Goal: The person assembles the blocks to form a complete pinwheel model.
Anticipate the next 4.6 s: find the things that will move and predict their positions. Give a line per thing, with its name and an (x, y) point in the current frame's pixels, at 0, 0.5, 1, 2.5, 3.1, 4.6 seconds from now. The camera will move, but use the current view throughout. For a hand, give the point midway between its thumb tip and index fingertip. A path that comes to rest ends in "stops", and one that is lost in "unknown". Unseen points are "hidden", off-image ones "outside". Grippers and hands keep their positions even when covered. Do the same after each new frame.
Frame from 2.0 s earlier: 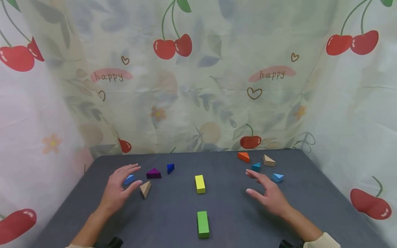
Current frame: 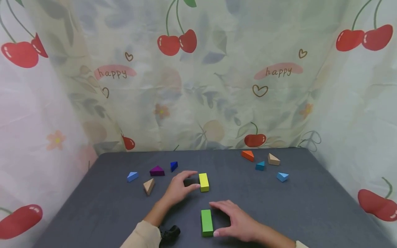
yellow rectangular block: (204, 182) (204, 182) (204, 182) (204, 183) (202, 184) (206, 190)
green rectangular block: (207, 223) (207, 223) (207, 222) (211, 214) (212, 206) (213, 207)
left hand: (199, 176) (202, 176) (202, 177) (202, 179) (200, 180) (204, 185)
right hand: (210, 213) (208, 215) (208, 215) (212, 208) (213, 201) (214, 201)

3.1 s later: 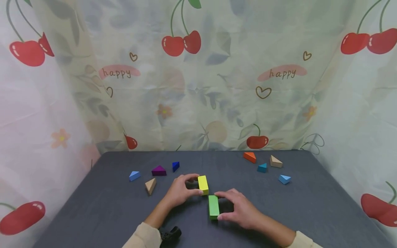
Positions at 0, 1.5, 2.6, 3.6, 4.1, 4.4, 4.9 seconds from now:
yellow rectangular block: (203, 185) (207, 191) stops
left hand: (201, 181) (205, 185) (207, 185) (209, 187) (212, 193) stops

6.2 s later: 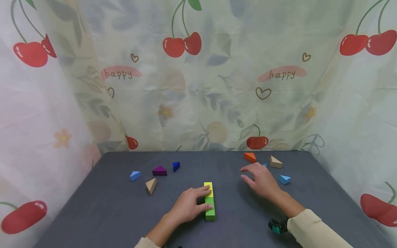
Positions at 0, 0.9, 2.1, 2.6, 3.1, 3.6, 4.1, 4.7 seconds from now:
teal triangular block: (265, 165) hidden hidden (258, 170) (253, 167) (244, 165) (238, 166) (229, 172)
right hand: (240, 172) (248, 165) (252, 166) (253, 168) (248, 166) (241, 164) (234, 165) (225, 171)

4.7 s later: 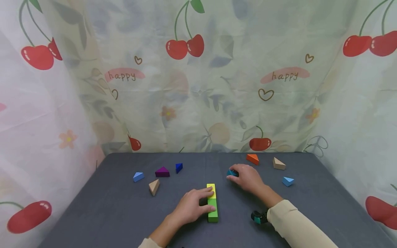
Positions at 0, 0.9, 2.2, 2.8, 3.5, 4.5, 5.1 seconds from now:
teal triangular block: (232, 174) (221, 177) (214, 180) (210, 181) stops
right hand: (228, 172) (217, 177) (214, 179) (212, 179) (212, 180) (213, 181) (221, 177)

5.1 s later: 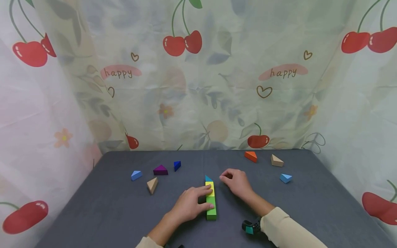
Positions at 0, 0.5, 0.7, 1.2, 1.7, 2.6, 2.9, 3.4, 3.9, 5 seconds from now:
orange triangular block: (251, 156) (251, 156) (251, 156) (251, 156) (247, 156) (248, 159) (248, 159) (243, 163) stops
right hand: (219, 175) (227, 171) (229, 169) (237, 159) (241, 155) (245, 157) (243, 159) (243, 161) (243, 162) (240, 163)

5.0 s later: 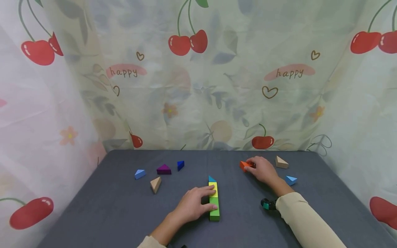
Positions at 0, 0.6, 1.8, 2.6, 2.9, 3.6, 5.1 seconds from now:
orange triangular block: (245, 165) (239, 166) (225, 171) (219, 175) (217, 175) stops
right hand: (244, 164) (238, 165) (224, 169) (219, 173) (217, 174) stops

